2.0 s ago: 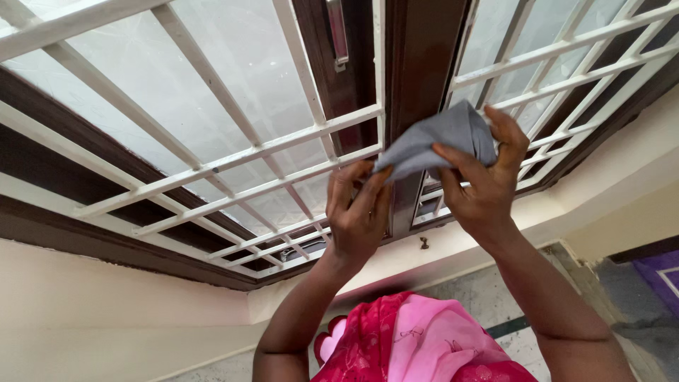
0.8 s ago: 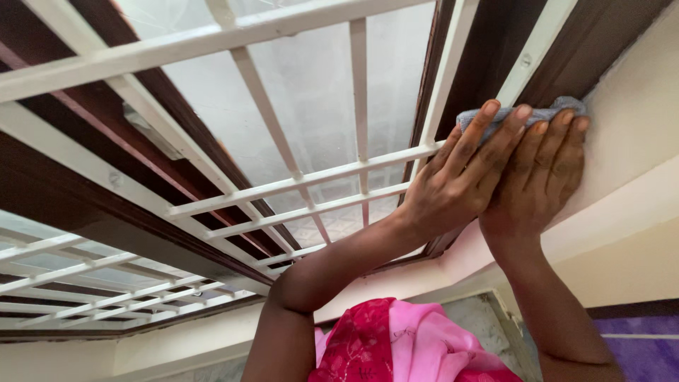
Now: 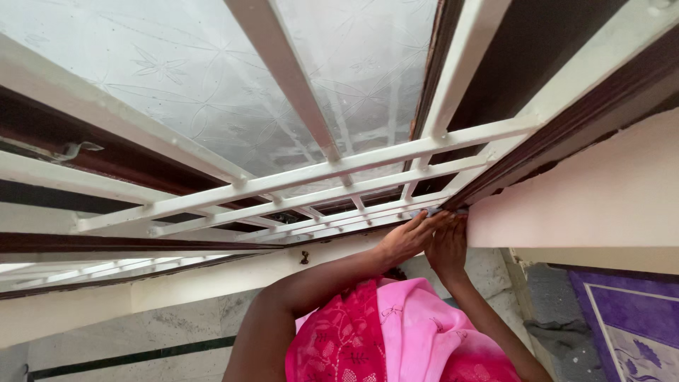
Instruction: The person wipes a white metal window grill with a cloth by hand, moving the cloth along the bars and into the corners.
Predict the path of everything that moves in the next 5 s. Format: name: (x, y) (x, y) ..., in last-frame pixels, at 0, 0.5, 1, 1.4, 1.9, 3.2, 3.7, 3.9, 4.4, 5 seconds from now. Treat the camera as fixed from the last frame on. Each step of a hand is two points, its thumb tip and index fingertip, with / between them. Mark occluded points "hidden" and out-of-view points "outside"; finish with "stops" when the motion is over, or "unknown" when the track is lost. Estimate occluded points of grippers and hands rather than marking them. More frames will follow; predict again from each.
gray cleaning cloth: (440, 211) (429, 216) (341, 232) (321, 239) (330, 231) (392, 219) (406, 215) (440, 210) (422, 193) (475, 193)
left hand: (426, 238)/(449, 219) (414, 240)/(421, 224) (328, 262)/(329, 243) (311, 259)/(315, 244) (325, 258)/(328, 248) (399, 245)/(393, 233) (402, 237)/(399, 225) (405, 239)/(405, 228) (422, 223)/(413, 204) (451, 234)/(446, 193)
right hand: (430, 231)/(448, 213) (421, 239)/(430, 212) (334, 263)/(332, 234) (332, 269)/(318, 256) (341, 246)/(328, 231) (399, 234)/(387, 219) (414, 227)/(401, 212) (447, 223)/(435, 207) (422, 197)/(429, 188) (457, 188)/(480, 199)

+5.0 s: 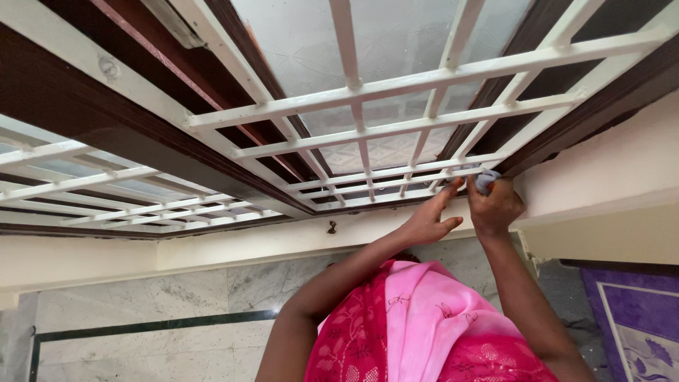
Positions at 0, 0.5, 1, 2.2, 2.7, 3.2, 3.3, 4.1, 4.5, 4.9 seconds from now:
gray cleaning cloth: (486, 180) (476, 188) (470, 186) (328, 192) (301, 149) (375, 171) (383, 133) (438, 97) (465, 168) (476, 125)
left hand: (460, 220)/(457, 180) (444, 228)/(442, 203) (465, 214)/(448, 179) (306, 211)/(305, 189) (304, 166)/(289, 140) (354, 192)/(351, 173) (364, 171)/(353, 144) (411, 153)/(411, 111) (432, 187)/(431, 163) (445, 167)/(450, 130)
right hand: (468, 175)/(491, 186) (468, 188)/(487, 199) (469, 192)/(498, 192) (337, 196)/(329, 188) (312, 157)/(320, 149) (383, 180)/(384, 185) (379, 155)/(389, 154) (426, 124)/(442, 128) (446, 172)/(454, 182) (462, 144)/(475, 147)

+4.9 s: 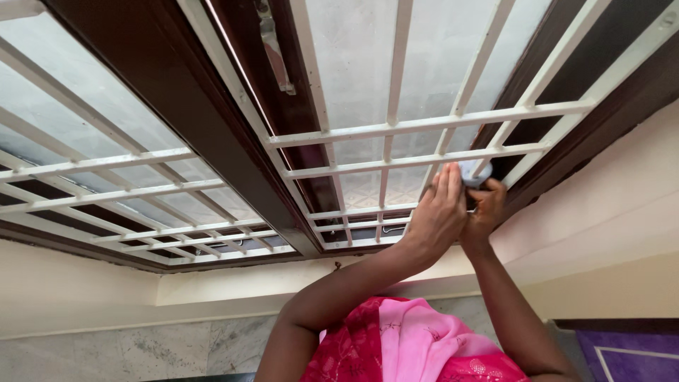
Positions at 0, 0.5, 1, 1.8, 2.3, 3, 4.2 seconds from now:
gray cleaning cloth: (474, 172) (521, 171) (551, 173) (304, 183) (364, 131) (567, 137) (462, 148)
left hand: (450, 205)/(453, 174) (499, 226)/(510, 188) (512, 211)/(515, 187) (287, 212)/(271, 194) (334, 155)/(332, 132) (527, 161)/(530, 127) (453, 175)/(458, 154)
right hand: (463, 188)/(474, 190) (496, 177)/(508, 169) (533, 186)/(547, 171) (324, 188)/(307, 176) (386, 152)/(364, 131) (544, 160)/(550, 140) (472, 155)/(473, 146)

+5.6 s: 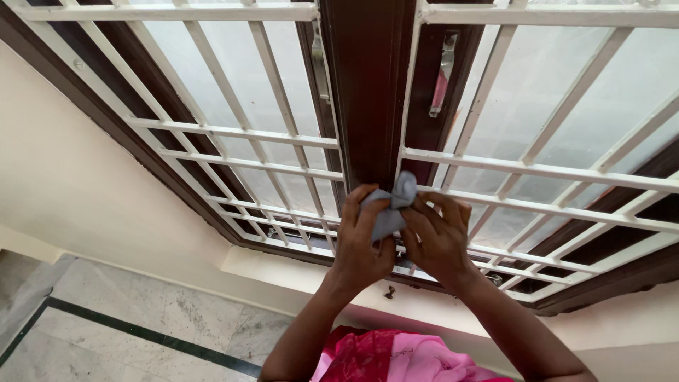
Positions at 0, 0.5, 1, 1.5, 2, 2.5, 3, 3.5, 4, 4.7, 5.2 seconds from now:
gray cleaning cloth: (390, 204) (385, 222) (413, 222) (524, 256) (557, 249) (566, 235) (540, 214) (505, 223) (481, 236) (437, 229) (442, 261)
left hand: (388, 227)/(388, 196) (375, 234)/(382, 222) (398, 239)/(400, 219) (498, 264)/(507, 251) (528, 266)/(537, 239) (539, 256)/(554, 228) (517, 230)/(521, 203) (480, 240)/(471, 226) (473, 261)/(465, 233) (429, 252)/(415, 228) (405, 259)/(420, 250)
right hand: (404, 224)/(406, 210) (394, 235)/(396, 215) (413, 237)/(412, 218) (521, 263)/(522, 249) (548, 269)/(564, 249) (565, 254)/(568, 233) (539, 229)/(540, 215) (514, 229)/(535, 219) (483, 249)/(484, 236) (442, 239)/(448, 234) (465, 263)/(471, 245)

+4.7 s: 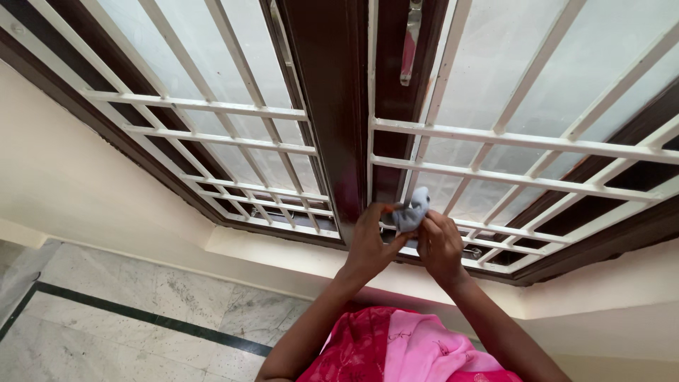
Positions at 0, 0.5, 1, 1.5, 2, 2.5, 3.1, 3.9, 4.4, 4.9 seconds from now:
gray cleaning cloth: (413, 211) (416, 243) (421, 268) (416, 240) (396, 226) (418, 252) (423, 131) outside (497, 168) (448, 181)
left hand: (404, 234)/(390, 210) (379, 240)/(393, 232) (404, 260)/(412, 236) (369, 251)/(387, 236) (388, 236)/(386, 215) (367, 247)/(372, 219) (394, 141)/(406, 112) (634, 197)/(669, 174) (465, 171)/(476, 155) (411, 193)/(428, 172)
right hand: (418, 221)/(423, 216) (440, 244)/(446, 226) (466, 237)/(404, 231) (446, 237)/(451, 227) (416, 255)/(418, 250) (450, 246)/(440, 242) (450, 150)/(433, 128) (678, 221)/outside (505, 175)/(505, 162) (463, 196)/(461, 178)

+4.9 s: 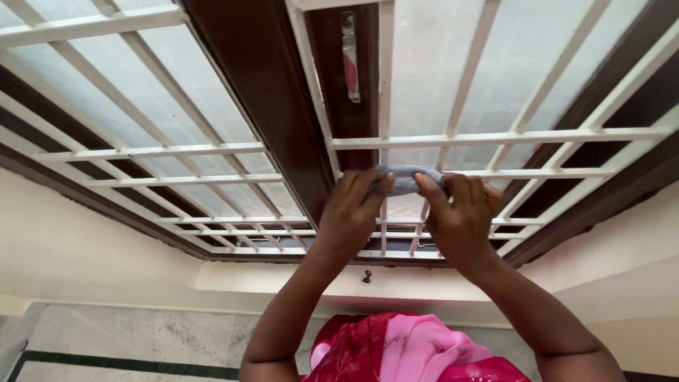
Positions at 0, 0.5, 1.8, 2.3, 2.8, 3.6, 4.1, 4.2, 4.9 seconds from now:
gray cleaning cloth: (408, 179) (577, 186) (342, 235) (380, 195) (410, 223) (465, 214) (458, 215) (479, 227) (523, 221)
left hand: (377, 196)/(388, 175) (536, 196)/(555, 176) (336, 249)/(336, 234) (371, 208)/(368, 189) (400, 240)/(399, 227) (448, 239)/(451, 227) (449, 233)/(450, 217) (466, 240)/(469, 226) (505, 241)/(509, 226)
right hand: (426, 191)/(421, 175) (586, 206)/(584, 192) (360, 240)/(356, 231) (393, 208)/(389, 196) (426, 239)/(418, 225) (477, 235)/(469, 219) (465, 230)/(465, 222) (479, 239)/(480, 237) (518, 240)/(519, 238)

